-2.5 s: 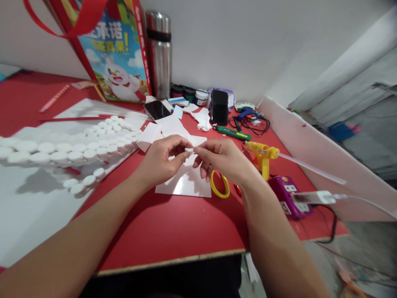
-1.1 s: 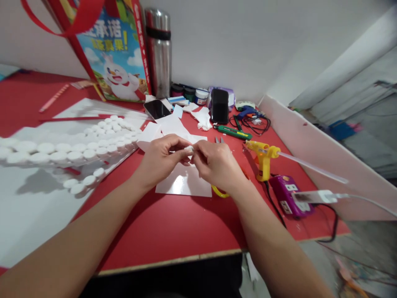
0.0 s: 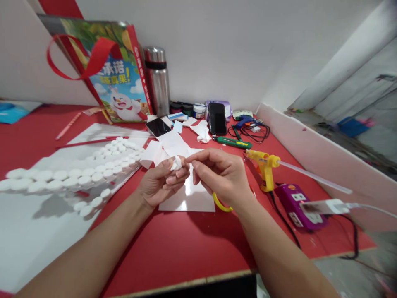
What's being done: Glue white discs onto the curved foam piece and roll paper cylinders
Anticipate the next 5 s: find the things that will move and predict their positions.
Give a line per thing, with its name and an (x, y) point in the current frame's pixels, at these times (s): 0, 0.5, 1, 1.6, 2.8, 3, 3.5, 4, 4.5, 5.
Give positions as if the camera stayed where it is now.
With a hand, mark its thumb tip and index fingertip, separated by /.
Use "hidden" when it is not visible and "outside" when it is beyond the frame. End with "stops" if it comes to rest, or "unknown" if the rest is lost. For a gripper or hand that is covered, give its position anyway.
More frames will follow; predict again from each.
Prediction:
small white paper-wrapped disc: (176, 163) (193, 169) (192, 172) (184, 160) (176, 151) (176, 151) (176, 153) (176, 152) (176, 152) (185, 161)
yellow hot glue gun: (265, 164) (265, 164) (263, 165) (252, 159) (213, 160) (213, 161) (210, 162) (210, 162) (230, 153) (255, 164)
left hand: (179, 165)/(183, 166) (198, 173)/(193, 168) (202, 176)/(194, 170) (190, 161)/(188, 159) (180, 153)/(175, 149) (180, 154)/(175, 150) (182, 154)/(178, 151) (180, 153)/(176, 150) (180, 153)/(177, 150) (189, 162)/(187, 161)
right hand: (193, 164)/(187, 163) (215, 148)/(213, 156) (261, 180)/(266, 169) (243, 163)/(245, 166) (204, 166)/(207, 178) (205, 167)/(208, 180) (201, 169)/(207, 182) (201, 168)/(209, 183) (221, 157)/(223, 171) (245, 165)/(253, 175)

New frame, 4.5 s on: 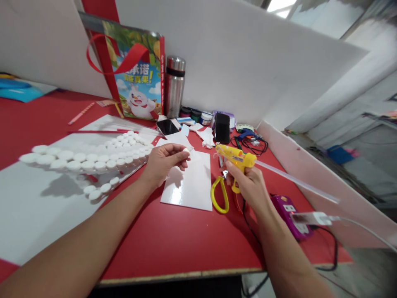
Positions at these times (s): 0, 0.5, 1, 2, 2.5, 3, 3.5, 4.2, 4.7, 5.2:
small white paper-wrapped disc: (187, 151) (195, 161) (200, 168) (202, 173) (201, 171) (200, 170) (200, 172) (200, 168) (200, 168) (202, 171)
yellow hot glue gun: (236, 159) (254, 173) stops
left hand: (191, 152)/(187, 150) (199, 162)/(195, 161) (204, 172)/(198, 166) (207, 178)/(202, 172) (207, 175)/(201, 170) (207, 174)/(200, 170) (207, 175)/(200, 171) (204, 171)/(201, 167) (205, 172)/(199, 167) (205, 173)/(205, 167)
right hand: (226, 162)/(226, 176) (245, 173)/(250, 184) (256, 203)/(255, 194) (212, 175)/(206, 175) (212, 177)/(205, 173) (213, 178)/(202, 177) (211, 180)/(203, 176) (221, 177)/(210, 170) (209, 185)/(199, 170) (218, 176)/(207, 167)

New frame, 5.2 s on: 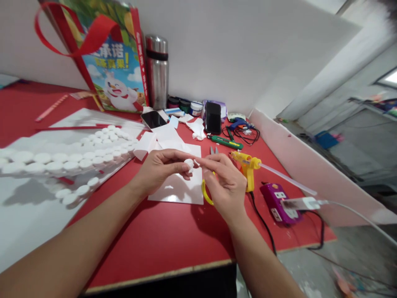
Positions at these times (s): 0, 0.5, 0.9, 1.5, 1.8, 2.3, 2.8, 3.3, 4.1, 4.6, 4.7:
small white paper-wrapped disc: (189, 164) (189, 162) (183, 157) (195, 161) (194, 163) (188, 160) (189, 157) (197, 165) (196, 167) (200, 171) (201, 171)
scissors with yellow and red handles: (215, 175) (215, 175) (215, 175) (215, 175) (215, 175) (217, 175) (232, 186) (216, 198) (212, 200) (213, 205) (213, 205)
left hand: (192, 166)/(193, 159) (191, 163)/(195, 157) (186, 152)/(187, 161) (196, 168)/(199, 152) (196, 168)/(198, 160) (191, 162)/(190, 155) (189, 159)/(186, 154) (197, 168)/(193, 160) (198, 169)/(193, 163) (202, 173)/(197, 167) (202, 174)/(197, 168)
right hand: (207, 169)/(194, 160) (205, 172)/(193, 163) (211, 163)/(202, 159) (200, 165)/(201, 164) (204, 163)/(204, 162) (216, 184)/(224, 177) (220, 193)/(228, 178) (195, 218)/(213, 183) (192, 210)/(208, 183) (202, 206)/(211, 188) (204, 206)/(211, 189)

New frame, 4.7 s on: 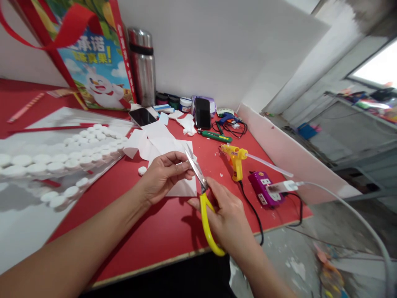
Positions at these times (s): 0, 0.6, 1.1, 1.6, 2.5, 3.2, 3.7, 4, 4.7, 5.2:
small white paper-wrapped disc: (192, 163) (189, 164) (188, 163) (190, 162) (192, 165) (189, 166) (184, 159) (188, 163) (188, 160) (185, 157)
scissors with yellow and red handles: (205, 195) (224, 186) (216, 181) (210, 173) (205, 177) stops
left hand: (193, 165)/(189, 161) (189, 167)/(189, 158) (188, 164)/(191, 146) (191, 166)/(191, 136) (192, 171)/(197, 141) (187, 168)/(201, 144) (187, 162)/(187, 146) (188, 165)/(194, 154) (187, 165)/(191, 153) (183, 160)/(184, 153)
right hand: (196, 196)/(203, 181) (210, 190)/(215, 178) (203, 181)/(215, 172) (206, 179)/(216, 170) (190, 168)/(191, 171) (191, 165)/(194, 170) (199, 154)/(192, 158) (189, 166)/(185, 155) (189, 165)/(188, 156) (208, 184)/(217, 176)

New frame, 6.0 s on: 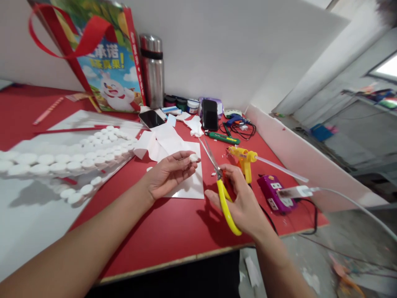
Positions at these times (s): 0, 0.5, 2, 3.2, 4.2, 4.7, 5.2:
small white paper-wrapped disc: (194, 158) (197, 162) (194, 160) (193, 163) (200, 164) stops
scissors with yellow and red handles: (221, 182) (213, 185) (222, 184) (217, 189) stops
left hand: (192, 163)/(192, 154) (196, 166)/(196, 157) (193, 162)/(193, 158) (194, 163)/(194, 163) (200, 170)/(197, 159) stops
right hand: (209, 192)/(218, 172) (202, 195)/(212, 173) (207, 192)/(217, 171) (208, 192)/(213, 175) (200, 198)/(212, 174) stops

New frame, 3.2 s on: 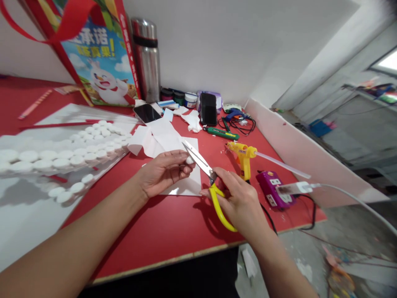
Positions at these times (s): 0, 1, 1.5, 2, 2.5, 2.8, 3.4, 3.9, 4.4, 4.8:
scissors with yellow and red handles: (215, 185) (216, 187) (216, 187) (215, 186) (214, 186) (216, 186) (220, 180) (215, 178) (211, 183) (211, 183)
left hand: (191, 159)/(191, 158) (197, 166)/(194, 155) (196, 166)/(193, 154) (194, 165)/(193, 153) (194, 166)/(192, 153) (194, 166)/(191, 153) (192, 159)/(192, 151) (195, 160)/(191, 153) (190, 158)/(191, 153) (190, 156)/(189, 154)
right hand: (205, 188)/(211, 171) (197, 195)/(210, 170) (198, 195)/(210, 170) (198, 193)/(211, 170) (198, 192)/(211, 170) (202, 191)/(212, 172) (211, 180)/(219, 172) (212, 177)/(221, 176) (189, 157)/(192, 161) (187, 157)/(190, 161)

